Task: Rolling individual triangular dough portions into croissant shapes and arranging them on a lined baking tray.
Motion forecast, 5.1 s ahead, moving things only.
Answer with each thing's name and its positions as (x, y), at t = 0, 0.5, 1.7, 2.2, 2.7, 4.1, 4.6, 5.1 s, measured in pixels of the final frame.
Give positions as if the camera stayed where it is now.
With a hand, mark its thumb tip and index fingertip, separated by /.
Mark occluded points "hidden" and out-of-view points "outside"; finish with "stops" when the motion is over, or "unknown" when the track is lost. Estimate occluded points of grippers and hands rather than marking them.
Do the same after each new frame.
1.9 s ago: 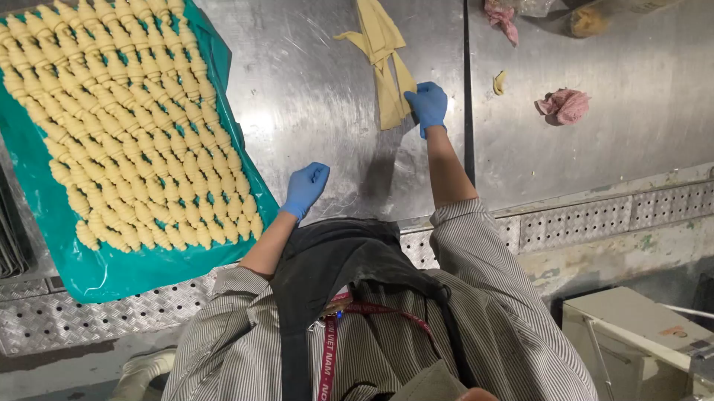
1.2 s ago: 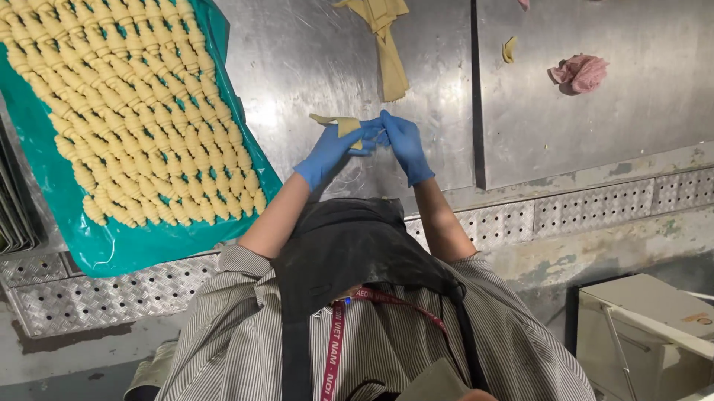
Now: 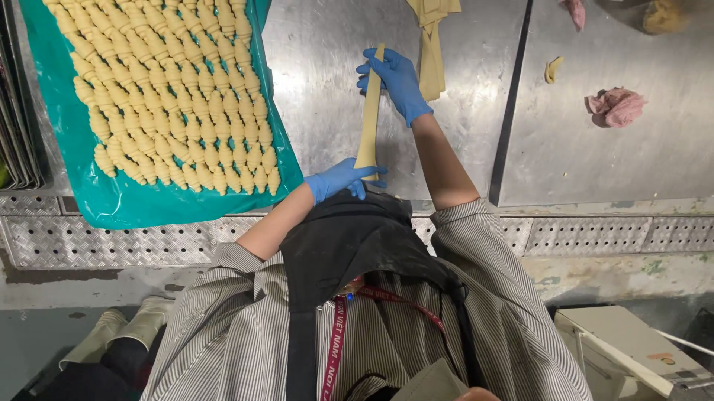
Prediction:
dough triangle rolled into a croissant: (370, 117) (362, 126) (358, 111) (354, 113) (352, 112) (354, 114) (368, 134) (370, 143)
left hand: (376, 169)/(385, 171) (370, 169)/(376, 175) (354, 153)/(350, 151) (348, 149)/(347, 145) (350, 144)/(347, 141) (357, 126)/(360, 112) (369, 135)/(370, 114) (369, 146)/(375, 125)
right hand: (370, 60)/(366, 56) (358, 46)/(353, 54) (360, 157)/(362, 151) (361, 152)/(367, 147) (358, 148)/(360, 144) (382, 125)/(377, 117) (381, 135)/(379, 134) (394, 152)/(393, 146)

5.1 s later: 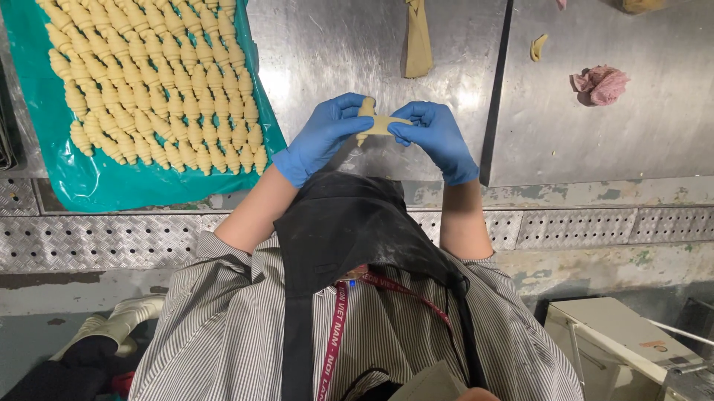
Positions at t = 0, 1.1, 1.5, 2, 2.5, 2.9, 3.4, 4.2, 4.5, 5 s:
dough triangle rolled into a croissant: (369, 120) (381, 111) (377, 110) (378, 110) (372, 107) (370, 110) (356, 98) (279, 91) (100, 144) (136, 175)
left hand: (368, 122)/(374, 103) (381, 123)/(383, 96) (380, 122)/(382, 97) (379, 119)/(378, 91) (374, 119)/(375, 90) (372, 120)/(374, 96) (355, 105)/(361, 84) (296, 92)/(298, 74) (118, 134)/(94, 134) (150, 165)/(132, 171)
right hand: (393, 129)/(391, 124) (394, 123)/(396, 111) (393, 121)/(397, 110) (397, 120)/(400, 107) (393, 124)/(389, 111) (386, 118)/(391, 110) (373, 139)/(382, 126) (371, 109)/(373, 105) (374, 109)/(374, 101) (368, 113)/(367, 107)

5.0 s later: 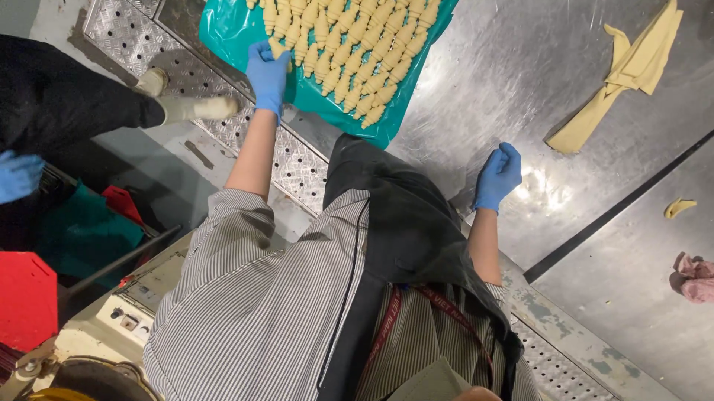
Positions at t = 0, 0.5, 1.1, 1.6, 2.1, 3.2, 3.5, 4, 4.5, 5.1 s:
dough triangle rolled into a croissant: (279, 51) (253, 10) (256, 6) (293, 30) stops
flat dough triangle: (580, 125) (580, 125) (580, 125) (580, 125) (557, 137) (668, 77) stops
dough triangle rolled into a croissant: (650, 53) (650, 53) (650, 53) (650, 53) (650, 53) (633, 89) (643, 105) (504, 158) (493, 146) (508, 132)
left hand: (289, 51)/(272, 44) (259, 15)/(241, 1) (260, 15)/(246, 5) (439, 121)/(439, 114) (471, 149)/(464, 147) (496, 140)/(498, 138) (515, 128)/(509, 135) (499, 158)/(504, 152) (477, 156)/(470, 159) (464, 162)/(456, 165)
right hand: (499, 150)/(502, 145) (501, 153)/(504, 148) (504, 156)/(506, 152) (568, 150)/(578, 145) (554, 140)/(572, 130) (641, 99)/(643, 102) (664, 109)/(671, 96) (505, 148)/(493, 146) (502, 132)/(492, 126) (556, 88)/(543, 83)

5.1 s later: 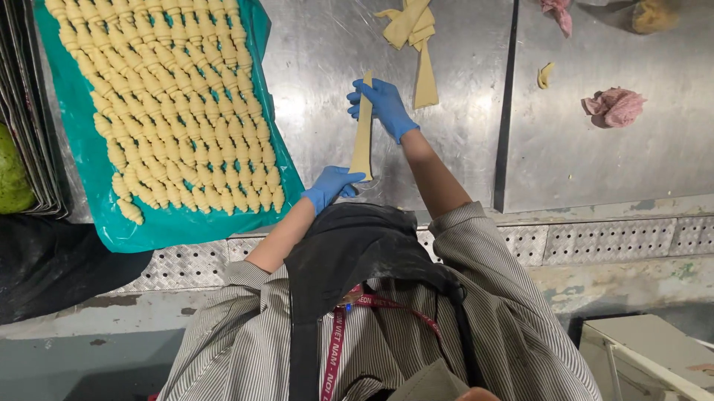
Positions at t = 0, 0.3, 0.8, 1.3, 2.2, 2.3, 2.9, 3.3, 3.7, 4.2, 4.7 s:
left hand: (362, 174)/(362, 179) (363, 177)/(363, 179) (363, 180)/(349, 192) (356, 178)/(354, 171) (348, 163)/(347, 161) (349, 162)/(346, 160) (354, 165)/(350, 162) (352, 171)/(350, 167) (351, 154)/(350, 150) (357, 153)/(359, 145) (369, 140)/(368, 127)
right hand: (361, 83)/(354, 84) (356, 71)/(350, 81) (346, 81)/(348, 61) (362, 177)/(364, 167) (361, 165)/(364, 159) (358, 169)/(362, 162) (356, 163)/(362, 161) (359, 169)/(364, 159) (360, 158)/(364, 150) (371, 133)/(370, 132) (381, 133)/(381, 122)

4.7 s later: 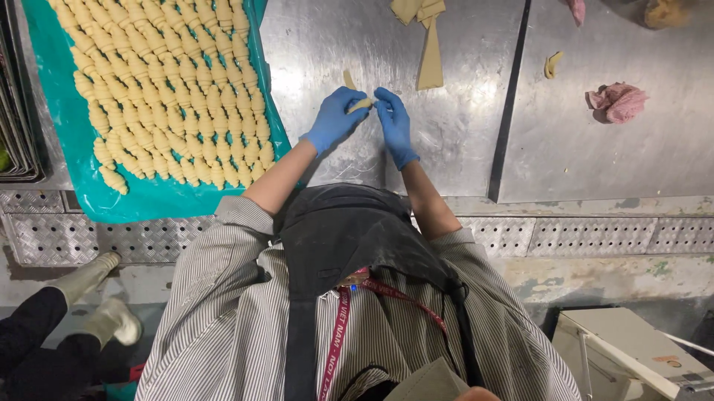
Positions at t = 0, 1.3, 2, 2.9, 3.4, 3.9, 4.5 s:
dough triangle rolled into a croissant: (360, 104) (381, 112) (381, 112) (366, 105) (336, 125) (115, 154) (131, 164)
left hand: (367, 112)/(367, 98) (377, 119)/(382, 93) (378, 121)/(382, 90) (365, 121)/(363, 91) (320, 131)/(338, 113) (125, 152)/(106, 154) (149, 132)/(134, 127)
right hand: (380, 105)/(381, 94) (398, 116)/(404, 112) (398, 122)/(398, 113) (381, 120)/(378, 110) (339, 136)/(351, 125) (340, 120)/(339, 115) (383, 94)/(380, 90)

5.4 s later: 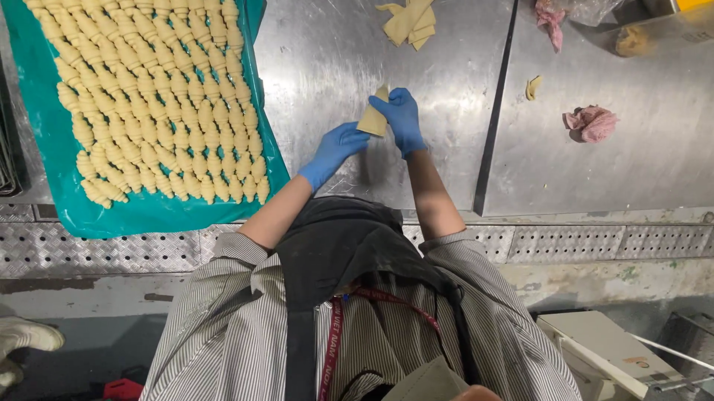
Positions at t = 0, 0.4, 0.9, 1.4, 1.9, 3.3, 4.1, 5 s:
long dough triangle: (375, 116) (346, 120) (351, 131) (326, 124) (339, 140) (347, 131) (341, 135) (339, 129)
bent dough triangle: (375, 116) (346, 120) (354, 131) (491, 67) (417, 94) stops
left hand: (363, 147)/(365, 129) (351, 130)/(350, 126) (346, 129)/(344, 125) (310, 130)/(306, 126) (349, 158)/(353, 156) (352, 174)/(351, 179) (336, 178)/(318, 172) (331, 163)/(328, 161)
right hand: (371, 101)/(384, 101) (358, 129)/(355, 120) (363, 127)/(359, 120) (482, 75)/(481, 68) (343, 143)/(336, 146) (349, 68)/(344, 69) (359, 140)/(358, 134) (348, 166)/(350, 161)

